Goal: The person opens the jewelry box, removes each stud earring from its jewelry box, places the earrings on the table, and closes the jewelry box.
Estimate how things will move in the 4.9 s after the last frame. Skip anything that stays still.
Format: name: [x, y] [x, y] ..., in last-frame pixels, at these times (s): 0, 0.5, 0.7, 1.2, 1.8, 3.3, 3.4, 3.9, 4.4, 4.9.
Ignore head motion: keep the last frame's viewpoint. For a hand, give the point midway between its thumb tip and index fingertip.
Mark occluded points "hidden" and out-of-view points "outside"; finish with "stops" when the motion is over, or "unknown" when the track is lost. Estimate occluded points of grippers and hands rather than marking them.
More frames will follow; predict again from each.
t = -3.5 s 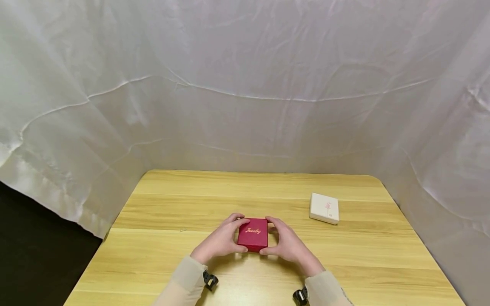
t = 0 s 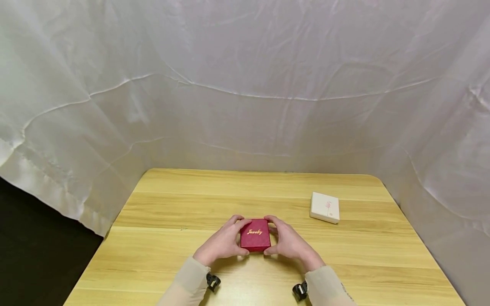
red jewelry box lid with gold lettering: [255, 233] [256, 234] [255, 234] [255, 235] [255, 236] [235, 229] [231, 230] [217, 230] [207, 229] [207, 228]
left hand: [253, 235] [253, 235] [252, 235] [252, 239] [252, 237] [231, 226] [227, 226] [213, 226] [204, 226] [201, 225]
right hand: [266, 234] [265, 234] [265, 235] [265, 236] [265, 235] [243, 228] [240, 227] [227, 228] [219, 229] [217, 228]

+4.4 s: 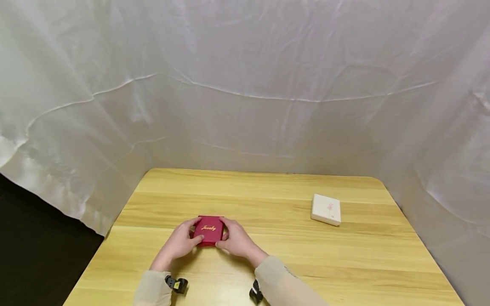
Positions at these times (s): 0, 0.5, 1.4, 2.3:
left hand: [204, 226] [202, 226] [201, 219] [247, 220]
right hand: [220, 230] [218, 229] [244, 222] [312, 211]

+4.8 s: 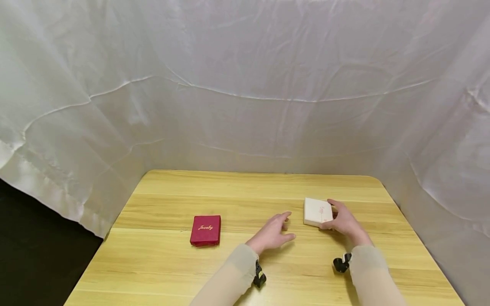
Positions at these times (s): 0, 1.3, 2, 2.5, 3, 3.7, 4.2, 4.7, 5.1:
white jewelry box lid with pink print: [318, 212] [294, 217] [273, 226] [263, 232] stops
left hand: [295, 224] [284, 221] [264, 228] [254, 234] stops
right hand: [325, 213] [301, 217] [280, 226] [270, 233] stops

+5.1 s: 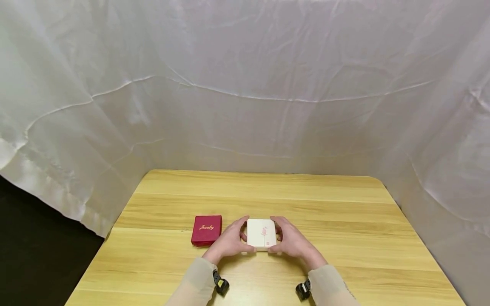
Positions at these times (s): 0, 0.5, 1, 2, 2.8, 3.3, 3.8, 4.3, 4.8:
white jewelry box lid with pink print: [262, 234] [261, 234] [262, 234] [262, 233] [261, 231] [262, 230] [262, 230] [266, 225] [280, 212]
right hand: [270, 233] [271, 233] [270, 233] [271, 232] [271, 230] [271, 229] [271, 228] [276, 224] [289, 212]

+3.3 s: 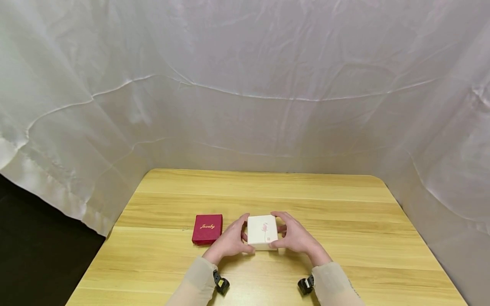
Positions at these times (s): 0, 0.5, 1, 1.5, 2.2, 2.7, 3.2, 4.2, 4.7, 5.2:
white jewelry box lid with pink print: [263, 229] [263, 229] [267, 224] [281, 211] [289, 203] stops
right hand: [272, 229] [272, 228] [277, 223] [290, 212] [298, 203] [297, 204] [297, 205] [280, 216] [270, 228] [268, 230]

